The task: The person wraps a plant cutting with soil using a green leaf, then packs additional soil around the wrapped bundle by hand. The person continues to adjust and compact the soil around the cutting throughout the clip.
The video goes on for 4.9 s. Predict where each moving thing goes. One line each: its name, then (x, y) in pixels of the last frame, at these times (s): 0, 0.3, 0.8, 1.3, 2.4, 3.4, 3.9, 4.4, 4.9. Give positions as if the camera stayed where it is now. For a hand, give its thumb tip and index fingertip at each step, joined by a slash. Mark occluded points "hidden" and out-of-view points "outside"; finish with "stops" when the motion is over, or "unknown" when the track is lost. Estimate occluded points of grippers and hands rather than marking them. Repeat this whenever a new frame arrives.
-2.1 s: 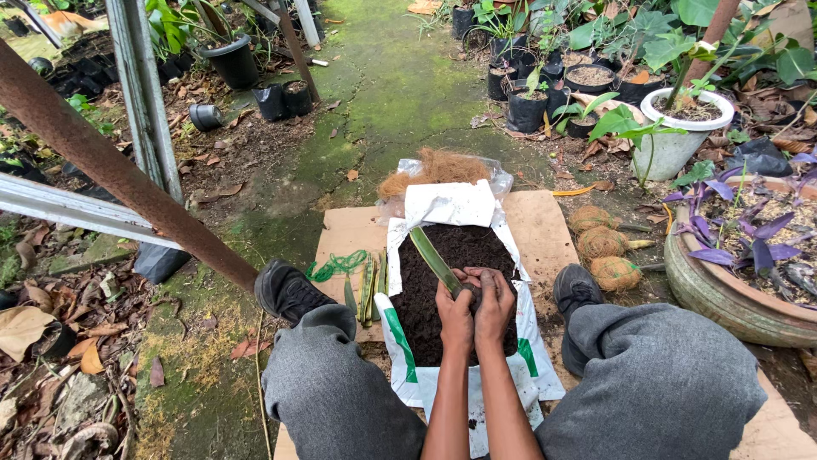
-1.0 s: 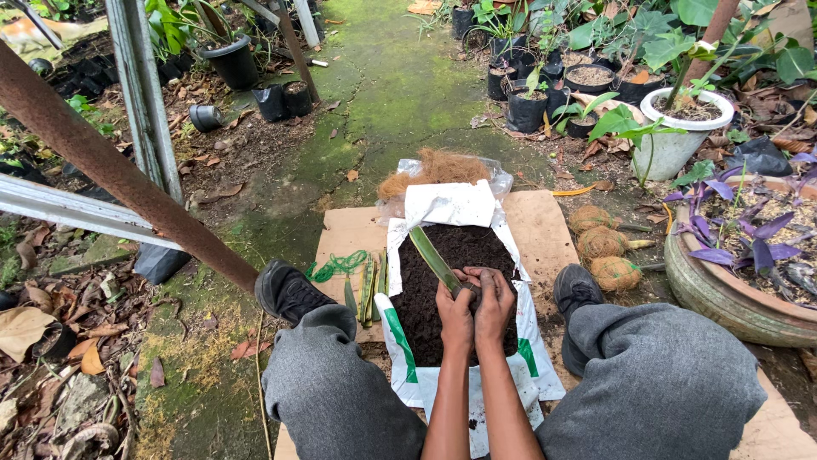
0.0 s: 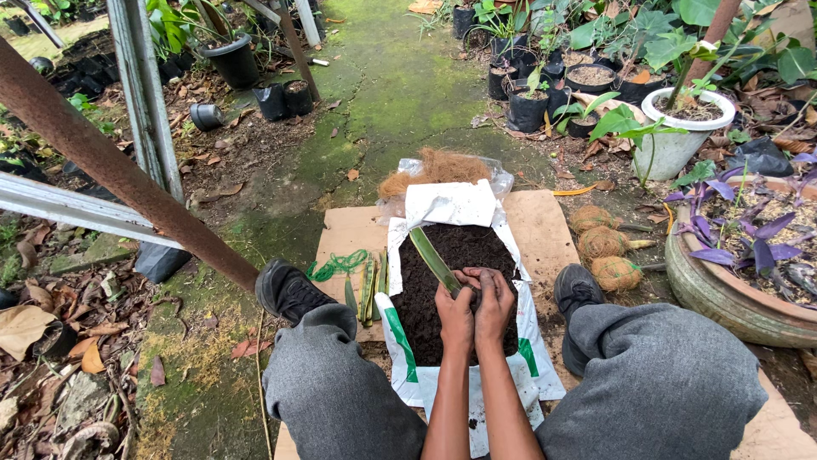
left hand: (471, 287)/(466, 280) (469, 286)/(465, 279) (469, 287)/(465, 281) (469, 286)/(465, 279) (476, 283)/(464, 269) (429, 279)/(446, 267) (436, 273)/(447, 255) (433, 272)/(442, 255) (449, 274)/(459, 262)
right hand: (485, 272)/(473, 273) (483, 273)/(472, 274) (483, 273)/(471, 275) (483, 272)/(471, 275) (488, 273)/(480, 270) (470, 280)/(472, 261) (444, 283)/(453, 266) (460, 277)/(462, 273) (470, 278)/(473, 274)

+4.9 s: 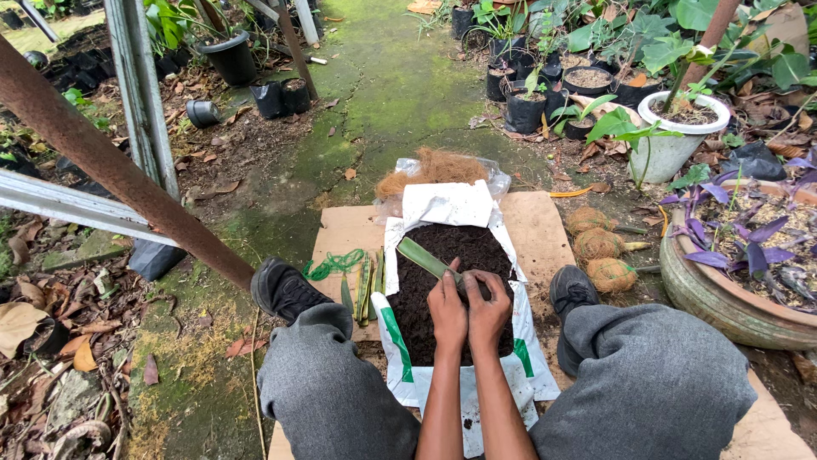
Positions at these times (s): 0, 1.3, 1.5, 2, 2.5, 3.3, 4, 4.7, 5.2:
left hand: (447, 273)/(457, 261) (463, 277)/(465, 262) (467, 280)/(466, 262) (466, 280)/(465, 264) (471, 280)/(466, 266) (463, 280)/(465, 267) (465, 288)/(464, 269) stops
right hand: (468, 277)/(471, 273) (477, 273)/(464, 274) (483, 273)/(472, 274) (480, 272)/(467, 278) (483, 272)/(472, 280) (483, 279)/(473, 273) stops

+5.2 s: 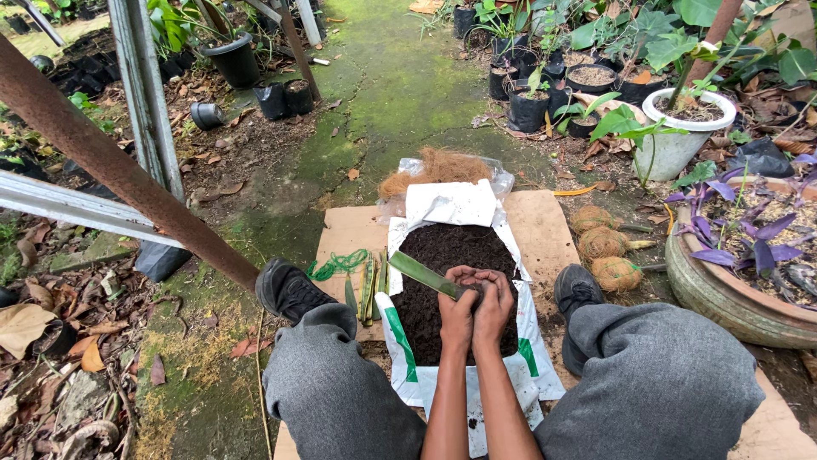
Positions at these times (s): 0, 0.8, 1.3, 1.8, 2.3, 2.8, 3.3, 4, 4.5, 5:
left hand: (473, 291)/(470, 272) (455, 277)/(461, 260) (458, 285)/(456, 262) (454, 287)/(457, 261) (459, 281)/(459, 259) (446, 278)/(447, 254) (449, 277)/(455, 257) (459, 276)/(469, 263) (467, 279)/(472, 264) (468, 284)/(476, 273)
right hand: (487, 283)/(479, 278) (473, 276)/(465, 281) (466, 280)/(457, 280) (465, 278)/(459, 280) (466, 277)/(464, 285) (457, 280)/(456, 275) (463, 280)/(461, 279) (471, 280)/(466, 279) (479, 278)/(470, 277) (484, 276)/(474, 275)

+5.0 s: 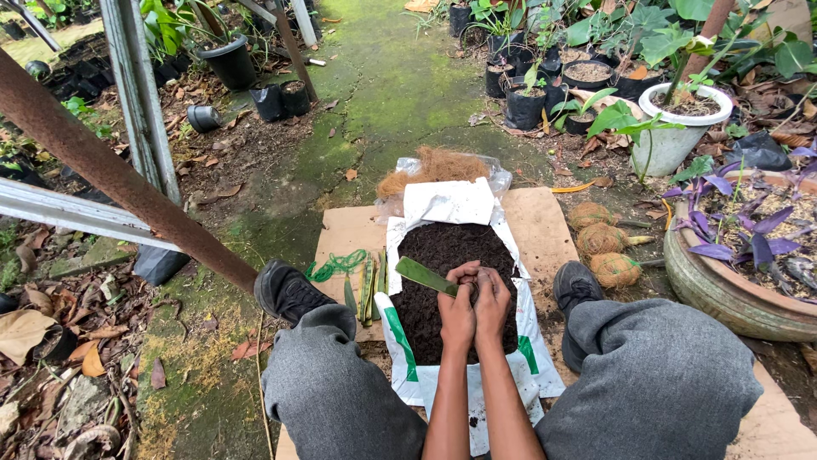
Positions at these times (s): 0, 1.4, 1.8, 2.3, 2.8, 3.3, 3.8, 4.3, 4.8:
left hand: (468, 281)/(475, 271) (466, 284)/(463, 270) (464, 282)/(466, 270) (462, 286)/(459, 268) (459, 278)/(461, 268) (459, 284)/(458, 267) (447, 274)/(457, 265) (445, 276)/(454, 274) (450, 276)/(458, 275)

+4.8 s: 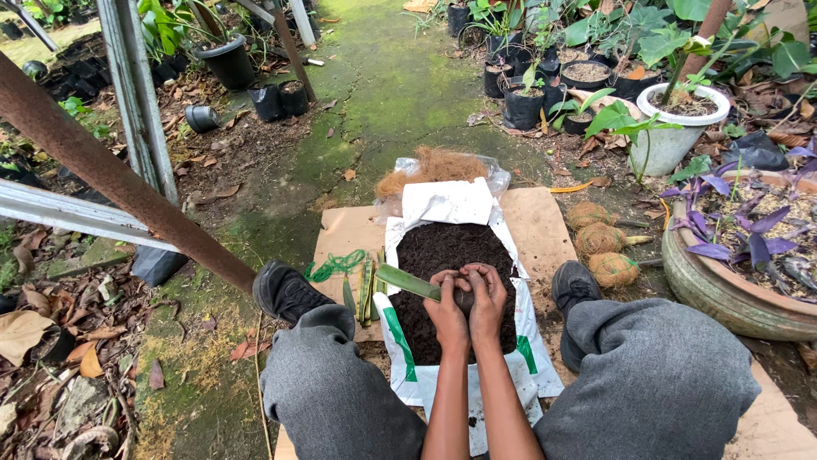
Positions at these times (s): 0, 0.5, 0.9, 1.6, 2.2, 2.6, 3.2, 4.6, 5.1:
green leaf cutting with soil ball: (438, 293) (437, 293) (433, 293) (451, 266) (437, 279) (435, 280) (432, 284) stops
left hand: (449, 276)/(456, 275) (441, 276)/(455, 278) (435, 280)/(444, 269) (464, 277)/(460, 261) (451, 287)/(454, 263) (447, 291)/(449, 262) (438, 278)/(449, 263) (434, 284)/(437, 262) (439, 282)/(448, 269)
right hand: (473, 272)/(468, 270) (468, 275)/(464, 271) (460, 278)/(455, 271) (481, 268)/(469, 270) (462, 273)/(454, 268) (459, 274)/(450, 271) (459, 276)/(452, 271) (445, 289)/(442, 270) (454, 278)/(444, 274)

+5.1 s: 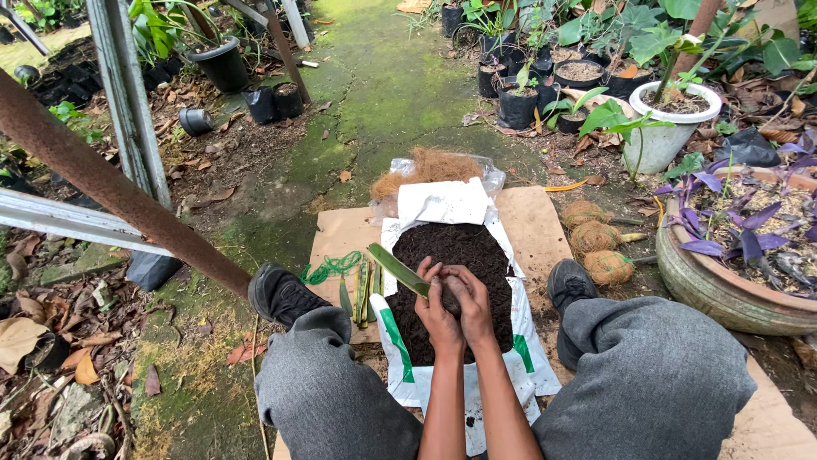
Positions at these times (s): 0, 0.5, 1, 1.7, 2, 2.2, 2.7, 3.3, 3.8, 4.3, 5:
left hand: (435, 281)/(444, 268) (421, 280)/(427, 260) (432, 272)/(442, 262) (448, 277)/(449, 266) stops
right hand: (451, 277)/(440, 273) (439, 291)/(433, 275) (444, 281)/(445, 274) (462, 275)/(452, 271) (463, 273)/(451, 271) (464, 276)/(452, 269) (464, 279)/(454, 273) (463, 280)/(454, 272) (463, 280)/(455, 272) (461, 274)/(456, 270) (460, 273)/(457, 269)

